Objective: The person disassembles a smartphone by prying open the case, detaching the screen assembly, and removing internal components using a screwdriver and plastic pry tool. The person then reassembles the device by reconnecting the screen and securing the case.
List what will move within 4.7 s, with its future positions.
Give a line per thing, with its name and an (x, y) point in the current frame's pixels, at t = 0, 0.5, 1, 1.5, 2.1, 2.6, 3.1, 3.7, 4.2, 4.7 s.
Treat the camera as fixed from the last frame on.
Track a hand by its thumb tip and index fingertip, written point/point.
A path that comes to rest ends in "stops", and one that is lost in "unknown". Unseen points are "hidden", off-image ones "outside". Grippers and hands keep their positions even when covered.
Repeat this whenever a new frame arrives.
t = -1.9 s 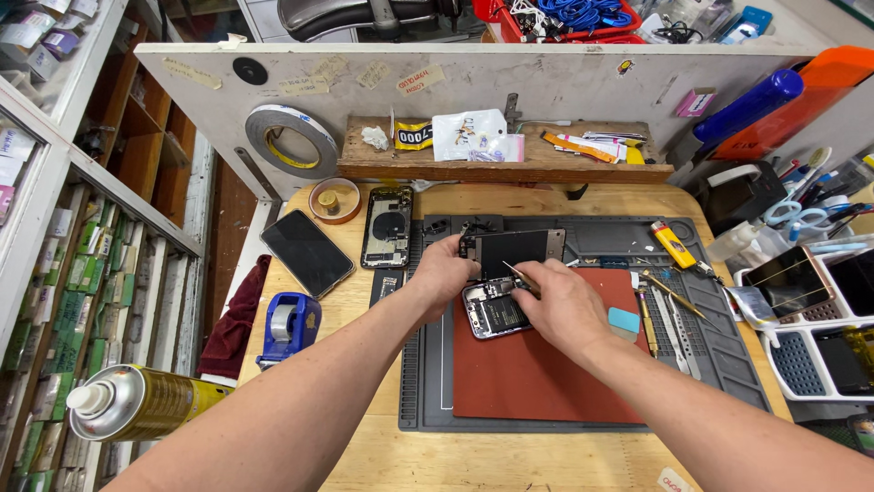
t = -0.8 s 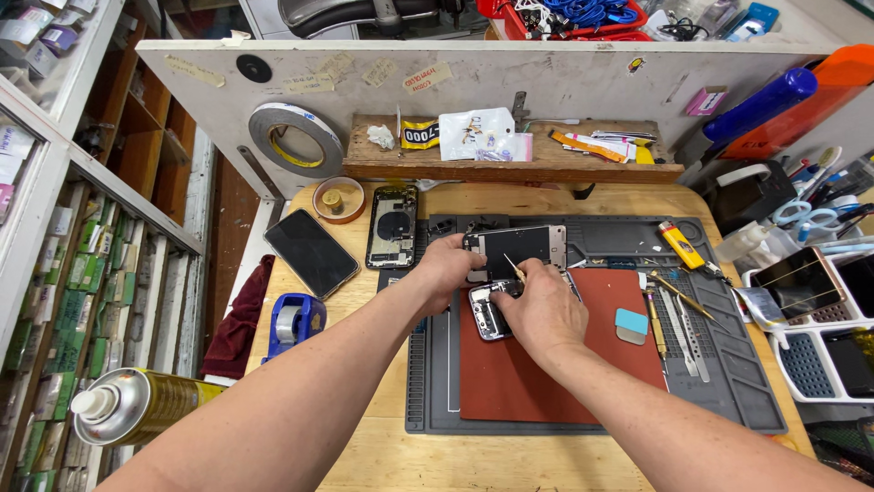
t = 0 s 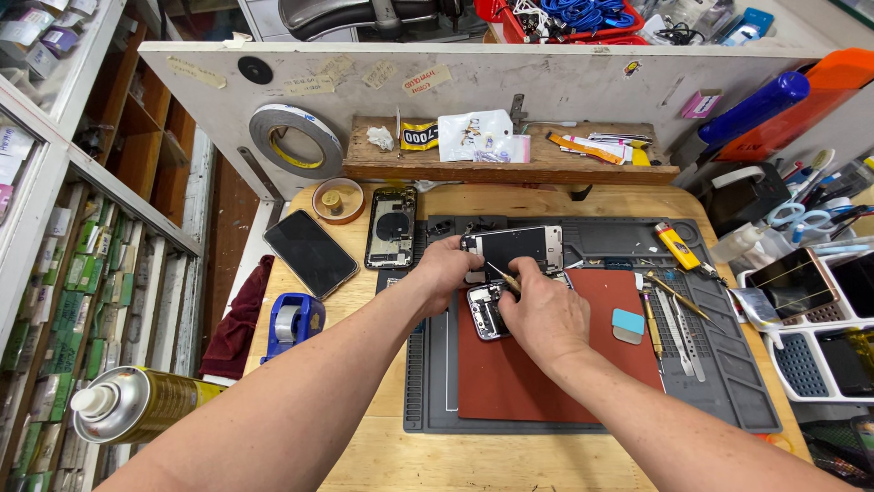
thin wooden-handled pry tool: (508, 279) (655, 234) (604, 254) (547, 276) (520, 268) (533, 265) (531, 265) (528, 263) (509, 262) (514, 262)
right hand: (506, 292)/(517, 268) (630, 242)/(640, 240) (634, 239)/(634, 245) (537, 290)/(544, 291) (532, 284)/(528, 284) (526, 287)/(532, 285) (527, 281)/(531, 281) (527, 281)/(531, 280) (518, 288)/(526, 283) (525, 281)/(531, 279)

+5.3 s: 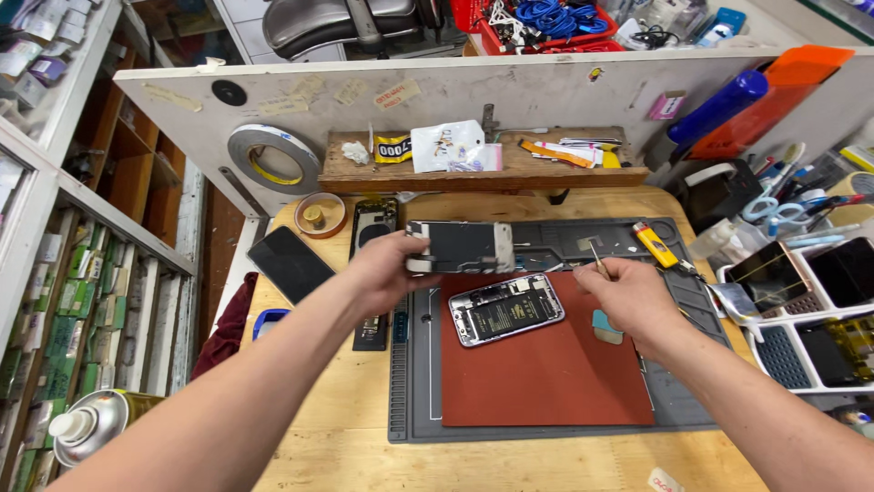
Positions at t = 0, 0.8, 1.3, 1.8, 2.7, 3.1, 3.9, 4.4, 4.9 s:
opened smartphone body with battery: (507, 310) (507, 310) (504, 312) (503, 313) (517, 312) (516, 311) (519, 313) (513, 292) (510, 302)
phone screen assembly: (460, 247) (440, 326) (374, 307) (346, 343) (352, 329) (343, 316) (352, 306) (347, 313) (347, 313)
thin wooden-handled pry tool: (601, 268) (495, 333) (553, 297) (531, 299) (539, 301) (541, 302) (546, 306) (601, 297) (649, 289)
left hand: (423, 241)/(431, 240) (423, 352)/(440, 341) (355, 330)/(375, 321) (323, 366)/(342, 353) (330, 352)/(337, 332) (322, 340)/(319, 312) (359, 352)/(329, 289) (501, 298)/(507, 300) (493, 307)/(502, 301)
right hand: (580, 271)/(578, 285) (472, 334)/(471, 334) (525, 314)/(530, 291) (529, 345)/(517, 270) (543, 347)/(526, 270) (541, 345)/(533, 275) (544, 347)/(535, 266) (523, 331)/(550, 262) (644, 299)/(654, 283)

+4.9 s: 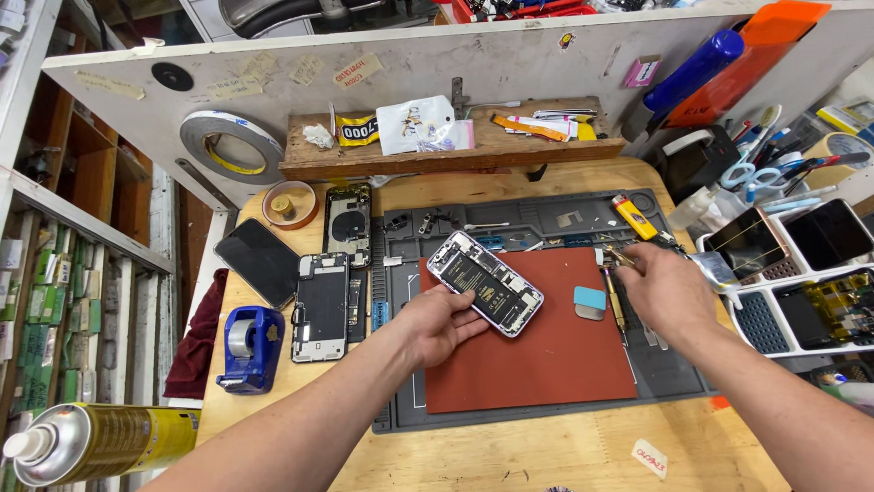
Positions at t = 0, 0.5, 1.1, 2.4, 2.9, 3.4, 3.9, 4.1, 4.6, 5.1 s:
opened smartphone body with battery: (485, 283) (484, 284) (477, 282) (475, 282) (478, 282) (477, 283) (475, 283) (478, 284) (489, 305) (487, 307)
thin wooden-handled pry tool: (624, 260) (611, 260) (618, 284) stops
left hand: (469, 289)/(478, 283) (468, 288)/(479, 285) (470, 289)/(477, 282) (471, 289)/(478, 283) (472, 289)/(478, 282) (473, 288)/(479, 283) (472, 288)/(477, 281) (472, 289)/(479, 283) (473, 301)/(480, 297) (473, 316)/(443, 268)
right hand: (620, 270)/(629, 254) (599, 265)/(610, 248) (513, 277)/(507, 244) (497, 287)/(495, 277) (504, 270)/(496, 257) (501, 282)/(496, 257) (494, 286)/(493, 268) (501, 277)/(495, 257) (519, 278)/(519, 275) (512, 278)/(515, 277)

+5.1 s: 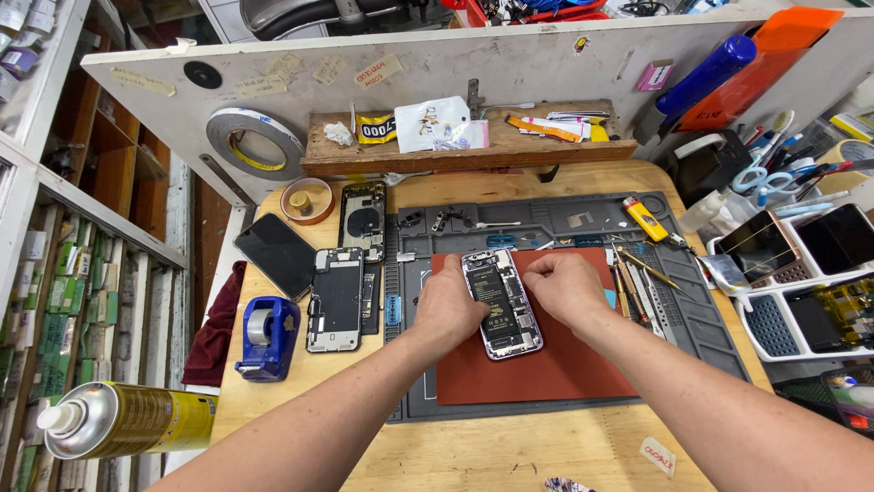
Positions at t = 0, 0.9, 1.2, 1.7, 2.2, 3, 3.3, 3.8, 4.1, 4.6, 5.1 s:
brass precision screwdriver: (647, 267) (647, 267) (647, 267) (647, 267) (647, 267) (640, 261) (637, 260) (634, 228) (582, 265) (567, 279) (527, 308)
left hand: (487, 312)/(458, 264) (488, 314)/(459, 262) (486, 314)/(456, 261) (492, 317)/(457, 249) (456, 298)/(445, 293) (450, 295)/(444, 274) (455, 294)/(442, 274) (502, 276)/(484, 259) (567, 255)/(552, 232) (481, 269)/(472, 269) (427, 284)/(429, 245)
right hand: (526, 276)/(530, 275) (523, 287)/(523, 283) (528, 266)/(523, 256) (528, 356)/(548, 325) (559, 335)/(557, 306) (636, 294)/(632, 278) (659, 278)/(652, 261) (638, 245)/(637, 236) (582, 279)/(575, 271) (553, 280)/(554, 287) (508, 372)/(550, 322)

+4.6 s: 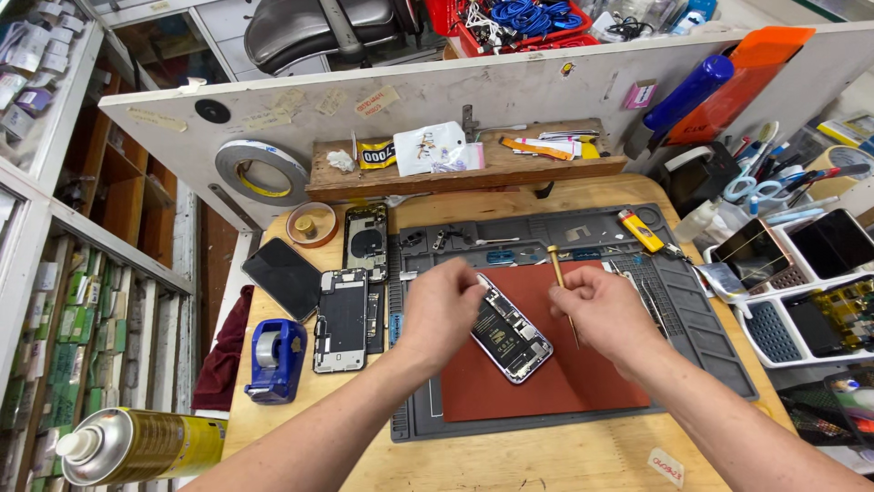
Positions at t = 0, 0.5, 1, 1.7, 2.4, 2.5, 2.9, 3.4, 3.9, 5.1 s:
opened smartphone body with battery: (504, 328) (498, 328) (503, 332) (496, 302) (495, 301) (494, 300) (494, 301) (491, 302) stops
brass precision screwdriver: (564, 294) (527, 323) (544, 312) (564, 231) (497, 259) (496, 259) (487, 258) hidden hidden hidden
left hand: (481, 286)/(472, 287) (429, 303)/(429, 265) (445, 327)/(427, 303) (443, 320)/(432, 315) (465, 336)/(435, 277) stops
right hand: (551, 295)/(553, 302) (511, 387)/(550, 336) (544, 369)/(556, 326) (553, 246)/(559, 252) (492, 255)/(494, 239) (490, 255)/(490, 238) (485, 252)/(486, 241) (443, 264)/(462, 255) (456, 255)/(463, 250) (463, 257)/(462, 247)

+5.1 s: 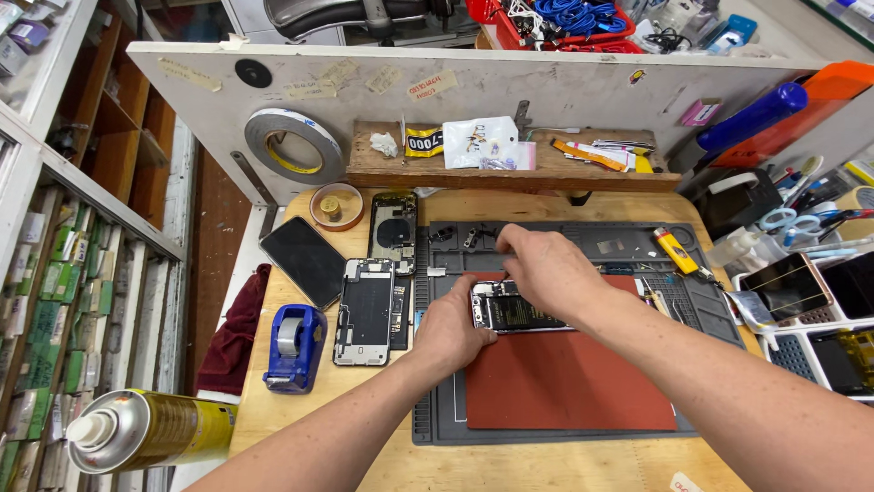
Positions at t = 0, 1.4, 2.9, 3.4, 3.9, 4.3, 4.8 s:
brass precision screwdriver: hidden (530, 265) (558, 271) (567, 273) (543, 278) (544, 275) hidden
left hand: (496, 340)/(475, 280) (494, 288)/(492, 281) (473, 268)/(471, 271) (479, 294)/(473, 267) (506, 343)/(483, 281) stops
right hand: (510, 261)/(508, 251) (532, 260)/(529, 246) (553, 264)/(557, 254) (553, 269)/(554, 255) (535, 275)/(535, 260) (534, 274)/(535, 258) (496, 272)/(494, 257)

